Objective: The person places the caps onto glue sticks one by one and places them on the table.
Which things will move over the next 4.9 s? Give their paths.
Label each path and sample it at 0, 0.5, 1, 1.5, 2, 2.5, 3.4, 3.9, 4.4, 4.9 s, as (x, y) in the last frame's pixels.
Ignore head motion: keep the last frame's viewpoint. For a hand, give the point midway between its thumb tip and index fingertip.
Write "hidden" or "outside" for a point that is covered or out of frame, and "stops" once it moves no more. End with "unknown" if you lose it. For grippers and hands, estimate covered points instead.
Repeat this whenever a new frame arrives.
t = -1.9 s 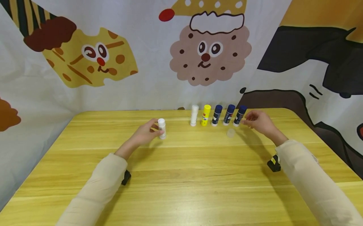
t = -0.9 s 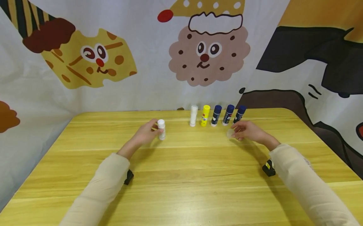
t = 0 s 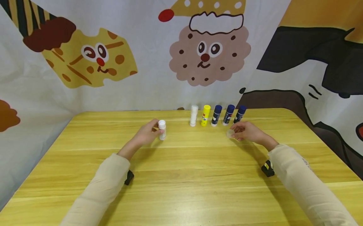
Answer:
white glue stick: (162, 131) (162, 131) (162, 132) (160, 135) (163, 135) (167, 137) (173, 142) (179, 145) (183, 152) (185, 155)
translucent glue stick cap: (230, 134) (231, 134) (230, 135) (229, 137) (225, 138) (223, 138) (215, 140) (207, 146) (200, 152) (199, 154)
left hand: (164, 128) (163, 129) (164, 129) (165, 132) (166, 136) (170, 139) (177, 144) (183, 148) (188, 155) (189, 159)
right hand: (233, 133) (233, 134) (233, 135) (231, 137) (226, 139) (222, 138) (213, 141) (206, 147) (199, 154) (198, 156)

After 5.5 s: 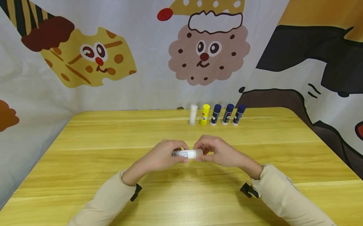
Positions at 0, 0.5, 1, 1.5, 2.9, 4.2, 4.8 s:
white glue stick: (185, 154) (185, 153) (185, 154) (186, 154) (186, 152) (202, 147) (215, 141)
translucent glue stick cap: (197, 153) (196, 153) (195, 153) (195, 154) (195, 150) (211, 142) (222, 133)
left hand: (189, 158) (189, 158) (190, 158) (191, 158) (190, 156) (172, 148) (166, 146)
right hand: (196, 156) (195, 155) (195, 156) (195, 157) (196, 153) (212, 143) (221, 133)

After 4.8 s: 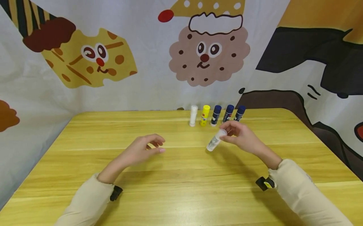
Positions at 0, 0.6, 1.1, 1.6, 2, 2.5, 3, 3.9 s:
white glue stick: (216, 141) (232, 133) (244, 128) (250, 125) (251, 123) (250, 121) (251, 119) (250, 117)
translucent glue stick cap: (222, 134) (238, 125) (249, 121) (256, 118) (256, 116) (255, 114) (255, 112) (254, 110)
left hand: (166, 146) (160, 147) (155, 147) (149, 146) (144, 145) (140, 145) (136, 145) (131, 146)
right hand: (222, 134) (238, 125) (249, 120) (257, 116) (257, 115) (257, 112) (257, 110) (256, 109)

